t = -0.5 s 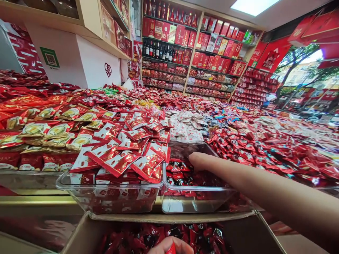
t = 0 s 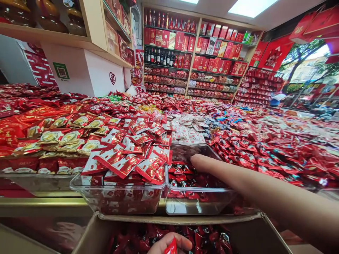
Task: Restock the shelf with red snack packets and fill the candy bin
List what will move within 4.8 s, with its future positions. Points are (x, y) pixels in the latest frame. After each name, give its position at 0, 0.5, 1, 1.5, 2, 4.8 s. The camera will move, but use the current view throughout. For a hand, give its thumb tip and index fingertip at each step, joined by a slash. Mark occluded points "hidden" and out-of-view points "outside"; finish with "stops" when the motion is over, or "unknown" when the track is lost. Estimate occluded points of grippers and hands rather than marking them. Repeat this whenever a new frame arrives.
red and black wrapped candy: hidden outside (169, 252) (174, 245) (179, 250) hidden
right hand: (197, 168)/(194, 168) (197, 155)/(198, 157) outside/(173, 252) outside outside (187, 178)/(188, 176)

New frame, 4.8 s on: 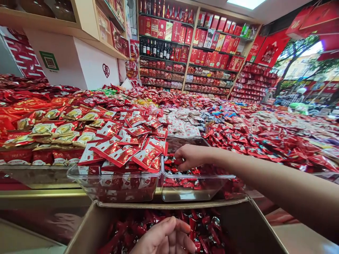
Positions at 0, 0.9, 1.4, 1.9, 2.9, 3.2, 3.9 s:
red and black wrapped candy: hidden hidden hidden hidden (188, 224) (188, 238) (192, 225)
left hand: (174, 217)/(190, 230) (177, 222)/(191, 234) outside unknown
right hand: (182, 168)/(183, 166) (172, 172)/(169, 172) outside (191, 246)/(180, 239) (194, 238)/(191, 231) (194, 249)/(190, 239) (199, 225)/(198, 213)

